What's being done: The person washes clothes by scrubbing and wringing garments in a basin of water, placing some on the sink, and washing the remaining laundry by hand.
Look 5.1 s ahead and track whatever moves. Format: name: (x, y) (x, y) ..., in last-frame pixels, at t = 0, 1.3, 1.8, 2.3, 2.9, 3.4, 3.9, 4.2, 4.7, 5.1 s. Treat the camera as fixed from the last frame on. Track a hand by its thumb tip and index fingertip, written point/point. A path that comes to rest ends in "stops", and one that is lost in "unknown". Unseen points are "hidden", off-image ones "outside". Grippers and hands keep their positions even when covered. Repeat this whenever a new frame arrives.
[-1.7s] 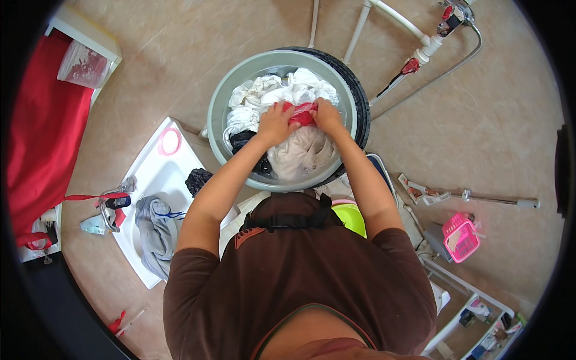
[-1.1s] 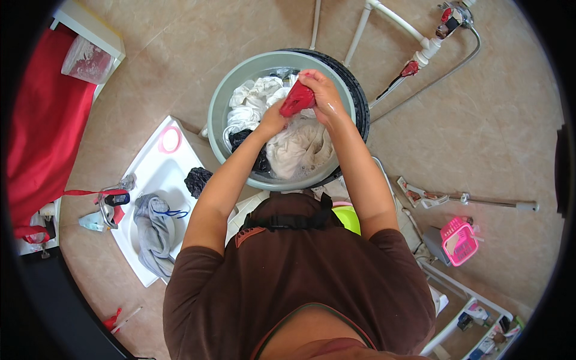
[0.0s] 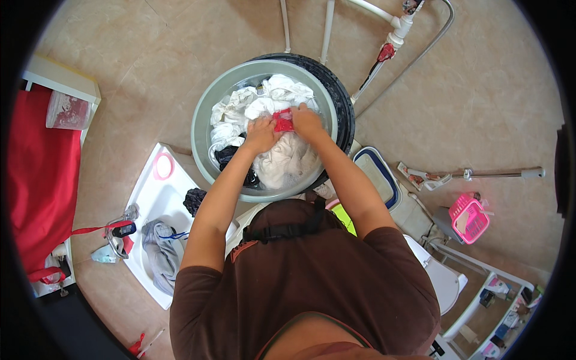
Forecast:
red garment: (284, 121) (285, 121) (267, 109) (290, 121) (279, 123) (289, 112) (303, 124) (284, 117) (285, 126) (270, 101)
left hand: (279, 130)/(275, 115) (284, 129)/(278, 119) (253, 104)/(266, 104) (305, 114)/(296, 115) (276, 135)/(268, 120) (293, 114)/(289, 108) (298, 106)/(292, 113) (260, 102)/(255, 105) (285, 131)/(277, 116) (265, 109)/(265, 104)
right hand: (292, 115)/(295, 109) (295, 109)/(295, 106) (273, 79)/(265, 77) (289, 102)/(275, 112) (292, 113)/(290, 109) (288, 98)/(278, 101) (291, 102)/(279, 107) (295, 92)/(291, 98) (291, 117)/(290, 111) (276, 82)/(274, 79)

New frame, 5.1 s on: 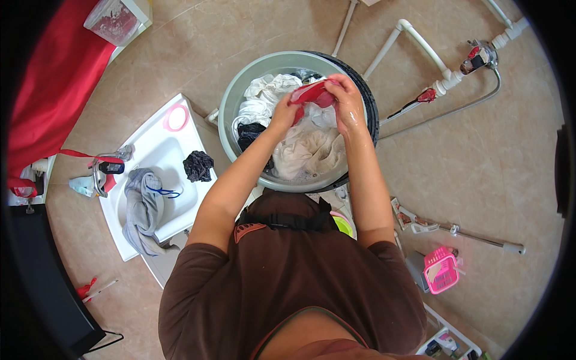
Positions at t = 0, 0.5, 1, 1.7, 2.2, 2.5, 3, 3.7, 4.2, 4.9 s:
red garment: (312, 94) (329, 116) (311, 116) (323, 129) (310, 118) (307, 106) (318, 106) (313, 115) (312, 116) (304, 132)
left hand: (302, 101)/(303, 96) (339, 122)/(332, 113) (300, 122)/(301, 114) (332, 110)/(324, 108) (301, 118)/(301, 111) (293, 97)/(292, 103) (324, 96)/(316, 103) (312, 117)/(306, 111) (350, 123)/(342, 121) (294, 92)/(311, 98)
right hand: (328, 80)/(327, 76) (322, 99)/(312, 97) (319, 114)/(320, 107) (323, 101)/(310, 102) (320, 116)/(322, 104) (308, 92)/(310, 84) (320, 98)/(305, 99) (314, 112)/(317, 105) (334, 104)/(319, 103) (297, 101)/(299, 99)

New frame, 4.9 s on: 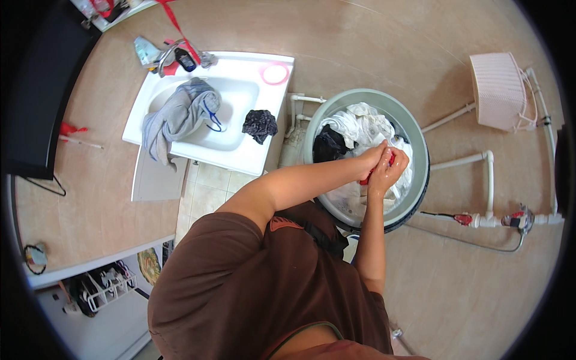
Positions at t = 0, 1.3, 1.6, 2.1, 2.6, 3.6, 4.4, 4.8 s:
red garment: (373, 173) (263, 110) (272, 113) (262, 116) stops
black garment: (328, 145) (328, 145) (328, 145) (328, 145) (328, 145) (372, 146) (360, 141) (358, 138)
left hand: (386, 138)/(393, 153) (268, 119)/(263, 111) (278, 105)/(274, 96) (341, 136)/(343, 124) (336, 141)/(338, 129) (340, 131)/(339, 128) (344, 133)/(345, 124) (302, 16)/outside
right hand: (388, 147)/(389, 147) (348, 151)/(358, 133) (385, 137)/(385, 135) (395, 177)/(405, 170) (363, 149)/(376, 141) (401, 153)/(404, 145) (363, 155)/(373, 142) (366, 158)/(376, 146)

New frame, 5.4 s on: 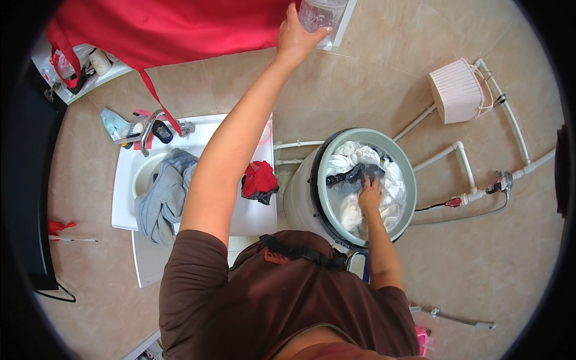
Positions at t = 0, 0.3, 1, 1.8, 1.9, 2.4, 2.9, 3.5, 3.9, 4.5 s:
black garment: (356, 175) (357, 179) (357, 177) (358, 177) (358, 176) (358, 176) (358, 175) (358, 176) (357, 177) (380, 171)
clear plastic jar: (321, 14) (322, 11) (305, 7) (316, 11) (315, 12) (319, 14) (320, 10) (318, 14) (307, 30) (307, 30)
left hand: (332, 27)/(292, 1) (331, 31)/outside (317, 24)/(279, 4) (330, 29)/(288, 3) (329, 29)/(285, 3) (332, 27)/(291, 2) (333, 26)/(289, 2) (328, 29)/(286, 1) (337, 60)/(315, 30) (354, 180)/(360, 159)
right hand: (361, 187)/(367, 173) (361, 189)/(367, 175) (364, 188)/(367, 174) (364, 187)/(367, 175) (364, 187)/(367, 175) (364, 188)/(368, 174) (364, 185)/(367, 174) (365, 186)/(367, 174) (365, 186)/(367, 176) (406, 160)/(402, 155)

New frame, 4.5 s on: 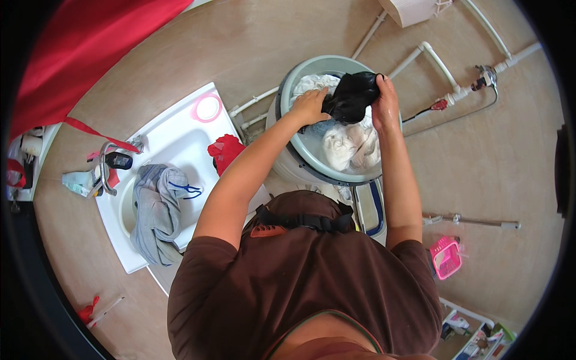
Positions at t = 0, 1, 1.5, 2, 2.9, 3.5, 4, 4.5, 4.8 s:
black garment: (352, 96) (344, 106) (344, 106) (339, 110) (342, 119) (327, 123) (341, 109) (391, 87) (392, 86)
white garment: hidden hidden hidden hidden hidden hidden (316, 98) (340, 114) (343, 115)
left hand: (327, 114)/(325, 90) (321, 101)/(327, 90) (334, 102)/(333, 89) (343, 102)/(340, 103) (343, 87)/(335, 92) (325, 99)/(323, 95) (322, 88)/(325, 85) (341, 106)/(339, 96) (338, 106)/(341, 99)
right hand: (377, 76)/(370, 72) (366, 86)/(362, 83) (351, 108)/(355, 104) (353, 101)/(346, 100) (352, 99)/(340, 101) (332, 110)/(334, 103) (356, 106)/(354, 94) (409, 77)/(407, 66) (409, 77)/(408, 65)

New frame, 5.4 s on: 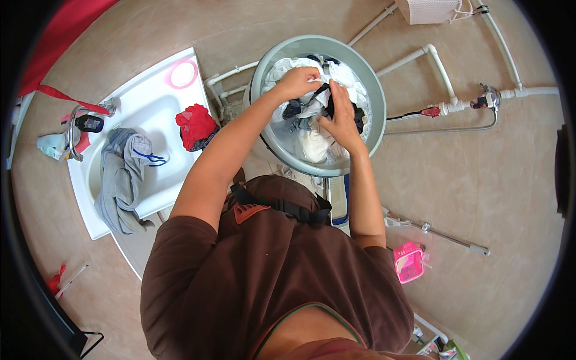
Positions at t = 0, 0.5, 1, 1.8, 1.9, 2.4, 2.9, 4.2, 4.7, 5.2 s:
black garment: (346, 110) (340, 107) (346, 111) (343, 87) (351, 82) (335, 103) (326, 104) (329, 98) (327, 98) (332, 95)
white garment: (312, 92) (302, 85) (313, 77) (305, 103) (301, 91) stops
left hand: (319, 81)/(318, 77) (303, 60)/(304, 63) (306, 62)/(302, 61) (318, 72)/(317, 79) (324, 71)/(325, 81) (368, 117)/(357, 111) (359, 103)/(347, 102) (372, 121)/(360, 117) (362, 105)/(349, 106) (323, 94)/(318, 89)
right hand: (323, 115)/(330, 81) (351, 109)/(353, 105) (360, 119)/(367, 110) (359, 72)/(355, 68) (376, 69)/(371, 62) (360, 102)/(347, 93) (337, 93)/(327, 88) (354, 94)/(342, 90) (355, 93)/(341, 88) (337, 88)/(344, 82)

